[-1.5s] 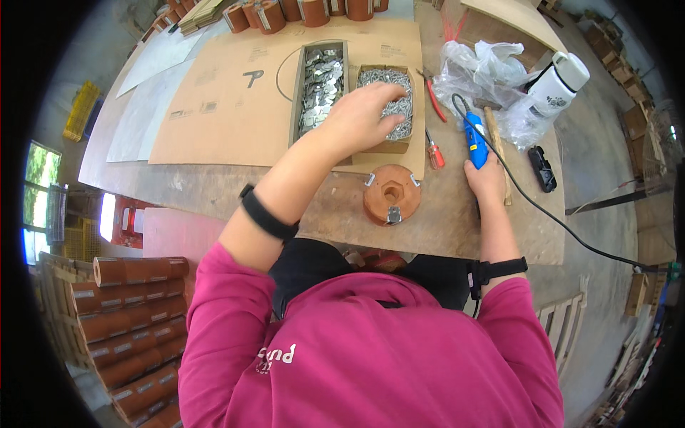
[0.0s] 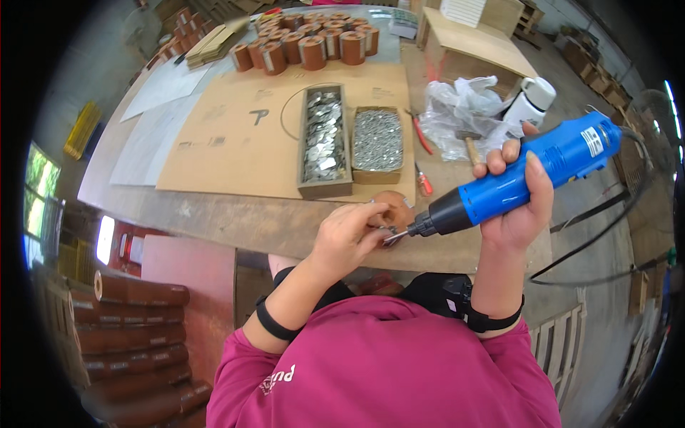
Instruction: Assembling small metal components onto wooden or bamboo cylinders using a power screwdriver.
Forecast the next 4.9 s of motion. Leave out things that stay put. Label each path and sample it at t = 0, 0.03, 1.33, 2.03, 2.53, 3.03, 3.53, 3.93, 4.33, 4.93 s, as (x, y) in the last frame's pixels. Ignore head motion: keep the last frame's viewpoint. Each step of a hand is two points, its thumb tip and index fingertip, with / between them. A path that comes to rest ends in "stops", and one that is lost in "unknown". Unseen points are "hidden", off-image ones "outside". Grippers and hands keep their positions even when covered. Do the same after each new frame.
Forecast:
blue power screwdriver: (519, 180) (512, 182) (485, 160) (444, 127) (436, 129) (438, 137) (505, 175) (519, 189) (479, 179) (467, 171)
brown wooden cylinder: (392, 213) (392, 213) (377, 216) (376, 217) (385, 222) (382, 217) stops
left hand: (374, 234)/(376, 205) (374, 236)/(376, 208) (368, 240)/(384, 216) (390, 245)/(380, 217) (392, 245)/(381, 225) stops
right hand: (531, 160)/(523, 121) (521, 167)/(517, 125) (411, 183)/(444, 133) (386, 173)/(401, 142) (385, 170)/(391, 153) (385, 180)/(399, 145) (475, 172)/(495, 151) (492, 179)/(509, 153) (432, 180)/(459, 140) (404, 193)/(430, 144)

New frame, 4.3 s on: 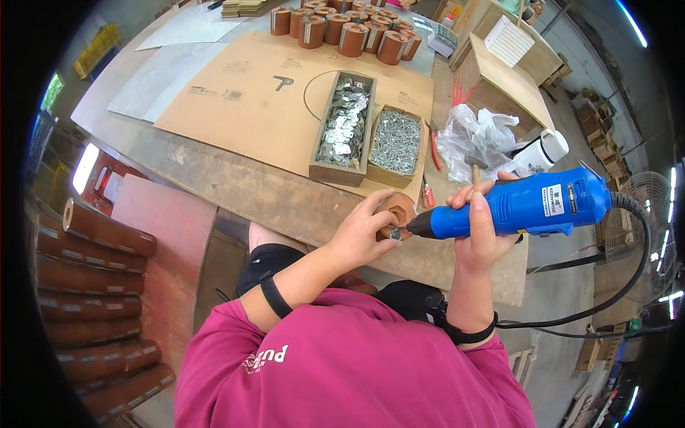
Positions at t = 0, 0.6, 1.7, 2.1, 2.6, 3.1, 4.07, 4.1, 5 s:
blue power screwdriver: (512, 209) (505, 199) (494, 229) (498, 231) (500, 235) (505, 237) (503, 235) stops
small metal clip: (395, 233) (395, 233) (399, 234) (398, 231) (375, 208) (382, 196) (388, 200) stops
left hand: (396, 244)/(393, 223) (396, 243)/(393, 224) (391, 243)/(389, 220) (387, 243)/(393, 225) (367, 239)/(378, 215) (388, 241)/(387, 213) (392, 172)/(394, 165) (395, 181)/(399, 173) (398, 187)/(395, 184)
right hand: (473, 196)/(503, 170) (444, 200)/(480, 164) (468, 219)/(490, 212) (474, 219)/(497, 212) (473, 221)/(500, 214) (491, 223)/(510, 218) (484, 224)/(506, 217) (484, 223)/(506, 217) (482, 219)/(503, 213)

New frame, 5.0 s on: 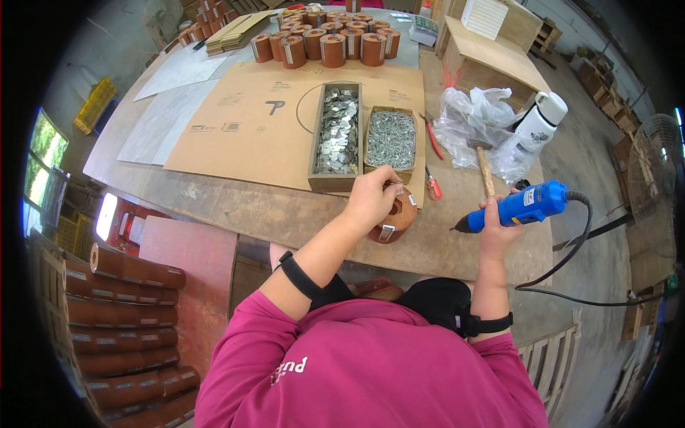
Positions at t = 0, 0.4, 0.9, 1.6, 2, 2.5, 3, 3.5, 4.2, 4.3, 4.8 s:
blue power screwdriver: (514, 209) (516, 206) (512, 207) (509, 203) (513, 208) (511, 205) (511, 204) (485, 182) (487, 174) (502, 180) (549, 226)
left hand: (399, 184)/(395, 182) (387, 196)/(389, 188) (390, 229)/(389, 213) (399, 241)/(395, 222) (398, 243)/(398, 223) (402, 237)/(392, 197) (386, 151)/(389, 145) (372, 162)/(371, 154) (373, 163)/(370, 158) (376, 191)/(373, 184) (401, 248)/(397, 237)
right hand: (490, 200)/(512, 190) (494, 197)/(514, 188) (485, 200)/(508, 188) (479, 198)/(503, 187) (484, 200)/(507, 191) (481, 199)/(505, 190) (484, 197)/(493, 199) (466, 191)/(490, 176) (467, 182)/(482, 175) (479, 181)/(486, 180) (543, 221)/(553, 169)

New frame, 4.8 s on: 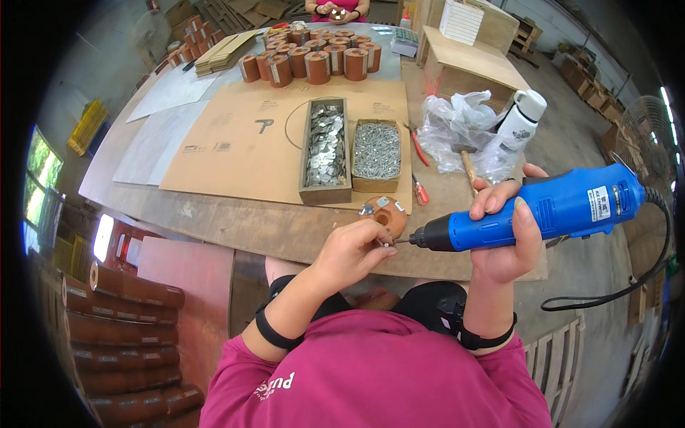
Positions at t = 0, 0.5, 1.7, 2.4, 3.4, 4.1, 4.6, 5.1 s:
blue power screwdriver: (530, 214) (528, 219) (446, 128) (448, 137) (498, 201) (493, 202) (485, 194) (483, 193)
brown wooden cylinder: (384, 219) (384, 219) (382, 223) (384, 222) (384, 221) (359, 220) stops
small metal clip: (367, 210) (367, 210) hidden hidden hidden (366, 202) (382, 206) (398, 210)
small metal clip: (382, 201) (382, 201) (382, 201) (382, 201) (382, 201) (375, 216) (376, 221) hidden
small metal clip: (388, 236) (388, 236) (386, 237) (389, 236) (385, 236) hidden hidden (367, 210)
left hand: (391, 252)/(386, 242) (393, 258)/(384, 247) (391, 246)/(384, 218) (393, 246)/(385, 226) (386, 244)/(384, 227) (356, 250)/(354, 223) (370, 242)/(374, 205) (355, 238)/(359, 225)
right hand: (522, 209)/(529, 160) (501, 220)/(518, 165) (388, 171)/(403, 134) (390, 172)/(399, 165) (474, 198)/(486, 183) (469, 200)/(482, 194) (458, 198)/(473, 193) (458, 198)/(474, 191)

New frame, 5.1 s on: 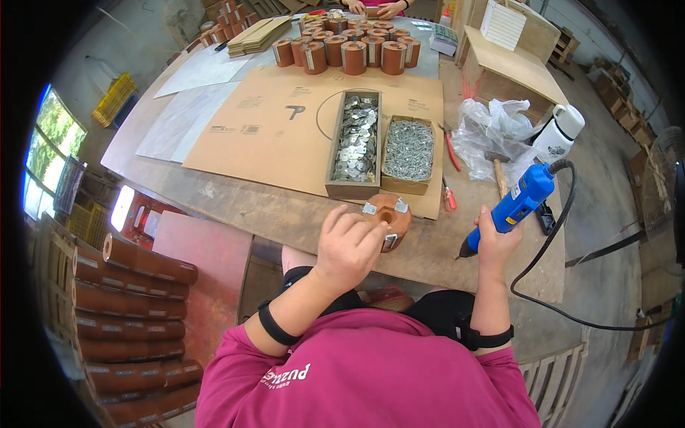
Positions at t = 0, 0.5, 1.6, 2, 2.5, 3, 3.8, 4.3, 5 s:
blue power screwdriver: (512, 207) (514, 210) (521, 212) (517, 209) (514, 209) (501, 188) (569, 225) (561, 255) (545, 174)
brown wooden cylinder: (385, 220) (385, 220) (409, 225) (408, 222) (410, 224) (410, 224) (410, 224) (410, 224) (408, 218)
left hand: (378, 238)/(383, 226) (395, 231)/(390, 224) (406, 250)/(410, 230) (407, 246)/(408, 228) (411, 173)/(412, 155) (391, 169)/(389, 161) (404, 239)/(406, 226) (407, 260)/(412, 253) (410, 251)/(419, 234)
right hand: (486, 209)/(503, 203) (488, 210)/(504, 205) (495, 209)/(509, 206) (493, 207)/(503, 206) (488, 209)/(499, 208) (481, 200)/(500, 193) (569, 216)/(572, 183) (577, 263)/(586, 197) (479, 186)/(506, 140)

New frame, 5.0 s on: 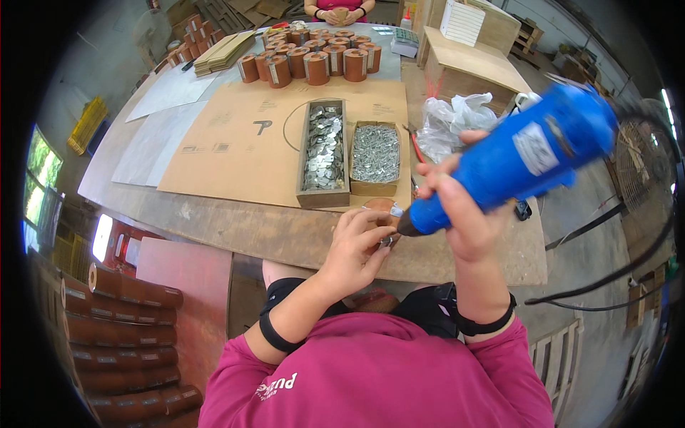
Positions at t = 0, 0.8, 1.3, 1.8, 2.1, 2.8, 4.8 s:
blue power screwdriver: (508, 160) (466, 150) (450, 132) (450, 136) (454, 140) (501, 185) (438, 179)
brown wooden cylinder: (380, 219) (381, 223) (383, 224) (383, 223) (383, 223) (376, 226) (381, 239)
small metal clip: (386, 241) (388, 239) (387, 240) (388, 238) (388, 238) hidden (386, 255)
left hand: (386, 252)/(392, 234) (384, 251)/(386, 228) (391, 252)/(384, 222) (387, 251)/(385, 229) (388, 249)/(383, 229) (385, 256)/(378, 233) (384, 260)/(380, 244)
right hand: (443, 180)/(467, 132) (399, 180)/(415, 158) (391, 173)/(407, 135) (391, 177)/(404, 150) (394, 176)/(405, 153) (480, 177)/(493, 166) (430, 198)/(418, 207)

